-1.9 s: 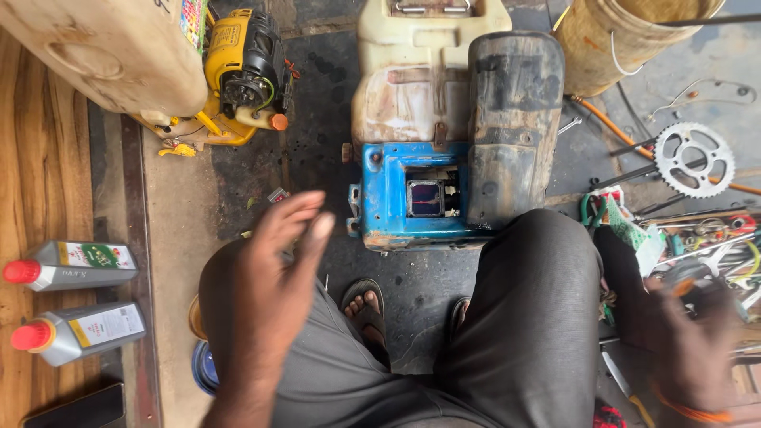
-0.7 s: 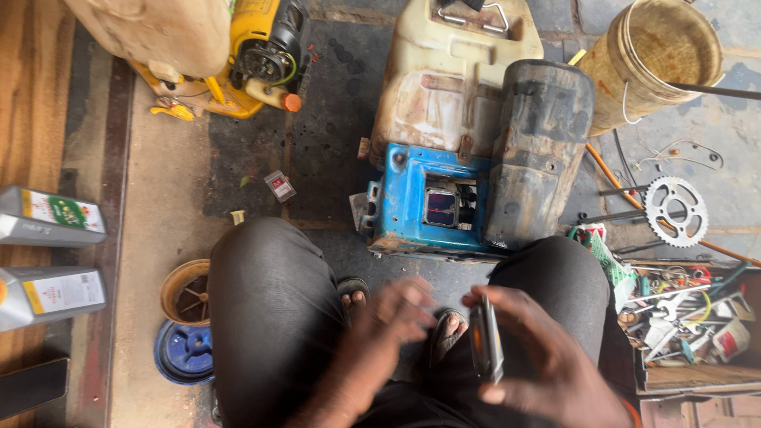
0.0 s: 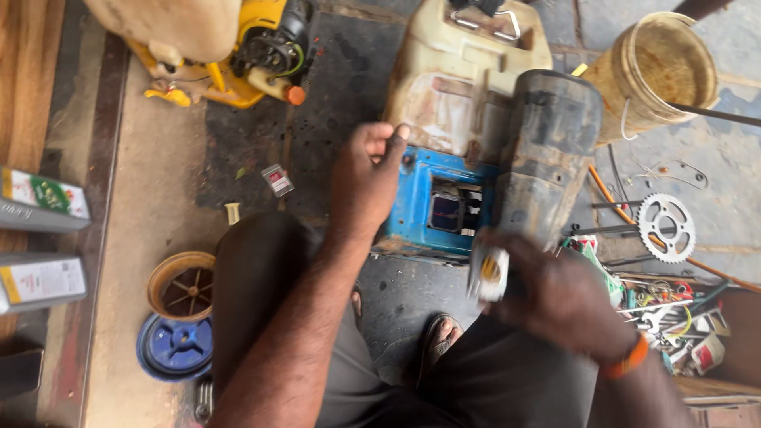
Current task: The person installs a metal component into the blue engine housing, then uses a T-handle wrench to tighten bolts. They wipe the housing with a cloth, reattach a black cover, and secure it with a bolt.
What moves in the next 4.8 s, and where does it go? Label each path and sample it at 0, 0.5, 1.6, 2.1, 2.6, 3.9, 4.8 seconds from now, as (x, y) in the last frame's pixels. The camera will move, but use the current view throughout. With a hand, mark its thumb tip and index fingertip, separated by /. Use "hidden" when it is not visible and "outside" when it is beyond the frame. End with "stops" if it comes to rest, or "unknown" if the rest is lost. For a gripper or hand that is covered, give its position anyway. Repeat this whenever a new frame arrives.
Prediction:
square metal cover with yellow seal: (489, 272) (452, 208) (446, 211) stops
left hand: (409, 125)/(397, 126) (413, 127)/(400, 131) (420, 132)/(408, 136) (431, 135)/(417, 138) (438, 140)/(420, 142) (452, 168)/(441, 166) (461, 175)/(444, 176)
right hand: (482, 309)/(479, 237) (448, 236)/(440, 183) (443, 226)/(439, 190) (445, 222)/(441, 191) (448, 219)/(442, 190) (595, 336)/(606, 307) (580, 351)/(604, 333)

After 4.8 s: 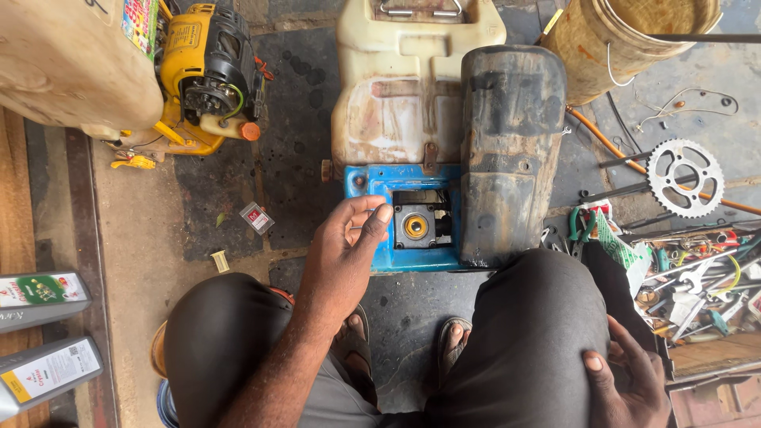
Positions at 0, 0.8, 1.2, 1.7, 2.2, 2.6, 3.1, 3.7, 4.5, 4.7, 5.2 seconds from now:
left hand: (385, 210)/(381, 204) (365, 212)/(363, 207) (380, 216)/(377, 207) (388, 211)/(384, 207) (371, 210)/(369, 209) (377, 212)/(375, 212) (378, 217)/(375, 208) (433, 250)/(437, 263) (388, 227)/(408, 246) (363, 213)/(385, 228) (364, 211)/(387, 226)
right hand: (586, 354)/(614, 327) (626, 378)/(623, 375) (591, 396)/(603, 392) (572, 384)/(582, 385) (604, 377)/(602, 377) (601, 373)/(615, 375) (588, 355)/(603, 369) (626, 339)/(621, 327) (443, 238)/(431, 230) (437, 239)/(432, 238) (434, 243)/(430, 246)

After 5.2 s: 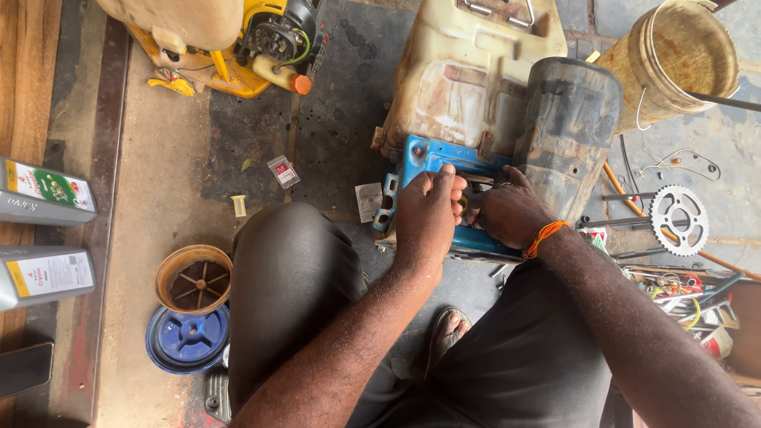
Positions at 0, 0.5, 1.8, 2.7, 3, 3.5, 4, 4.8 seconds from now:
left hand: (449, 169)/(464, 188) (452, 170)/(465, 190) (444, 167)/(459, 186) (443, 166)/(459, 186) (442, 167)/(458, 186) (441, 166)/(457, 186) (439, 167)/(454, 186) (441, 184)/(452, 173)
right hand: (478, 222)/(472, 225) (475, 219)/(475, 222) (484, 218)/(490, 224) (483, 218)/(490, 227) (474, 222)/(480, 217) (472, 221)/(479, 213) (481, 221)/(482, 217) (471, 222)/(472, 201)

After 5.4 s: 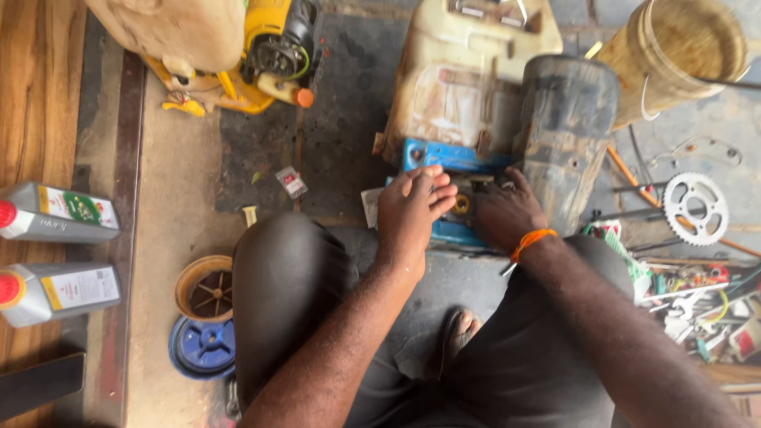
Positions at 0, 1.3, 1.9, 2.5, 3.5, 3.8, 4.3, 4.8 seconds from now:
left hand: (430, 173)/(439, 172) (428, 172)/(438, 171) (433, 184)/(440, 173) (432, 187)/(439, 175) (443, 180)/(453, 176) (440, 179)/(443, 173) (415, 160)/(425, 160) (416, 161)/(428, 161)
right hand: (475, 220)/(477, 208) (479, 215)/(479, 207) (480, 217)/(480, 215) (479, 215)/(479, 212) (462, 185)/(459, 173) (456, 194)/(452, 173) (462, 175)/(457, 167) (453, 186)/(449, 179)

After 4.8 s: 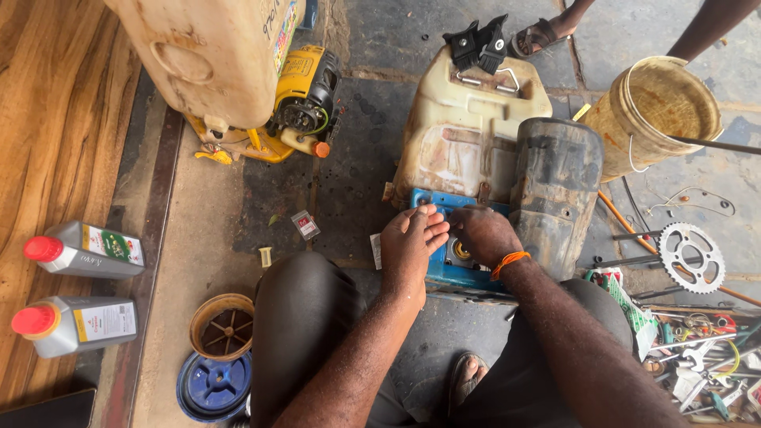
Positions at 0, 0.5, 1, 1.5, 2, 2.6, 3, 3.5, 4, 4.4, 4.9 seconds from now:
small metal bolt: hidden hidden hidden hidden hidden hidden hidden (430, 247) (442, 237) (447, 235) (450, 257)
left hand: (423, 210)/(434, 209) (423, 211)/(435, 212) (423, 212)/(436, 213) (425, 214)/(438, 214) (425, 214)/(438, 214) (424, 213)/(437, 213) (425, 217)/(435, 213) (429, 232)/(441, 219) (435, 231)/(441, 226) (436, 230)/(448, 229) (427, 219)/(434, 216)
right hand: (457, 231)/(453, 225) (456, 233)/(453, 225) (456, 231)/(453, 221) (454, 232)/(455, 225) (455, 233)/(451, 221) (459, 236)/(452, 223) (455, 231)/(453, 222) (459, 235)/(452, 221) (446, 251)/(442, 233) (455, 242)/(447, 233) (453, 260)/(453, 255)

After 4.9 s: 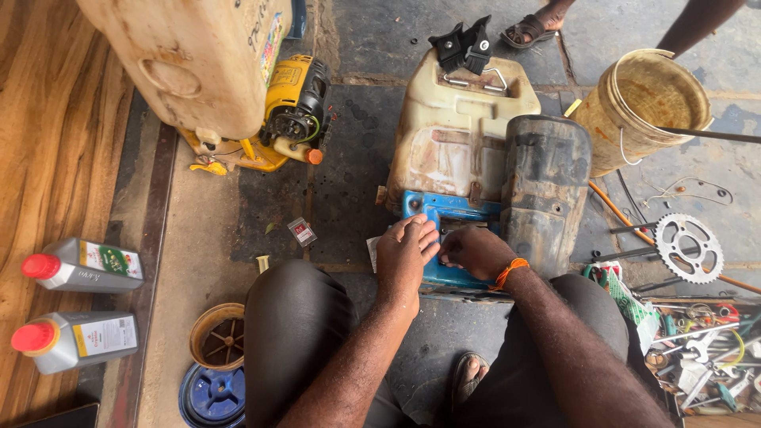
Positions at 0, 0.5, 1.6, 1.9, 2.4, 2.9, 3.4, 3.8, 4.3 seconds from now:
left hand: (416, 220)/(424, 217) (417, 221)/(426, 217) (421, 223)/(430, 219) (420, 221)/(429, 218) (420, 222)/(429, 218) (420, 222)/(429, 218) (417, 231)/(420, 223) (421, 234)/(432, 224) (436, 225)/(439, 218)
right hand: (447, 260)/(446, 255) (445, 261)/(447, 255) (443, 259)/(450, 258) (443, 258)/(451, 257) (443, 259)/(452, 259) (443, 259)/(451, 258) (441, 258)/(450, 259) (441, 258)/(448, 256) (459, 236)/(446, 219)

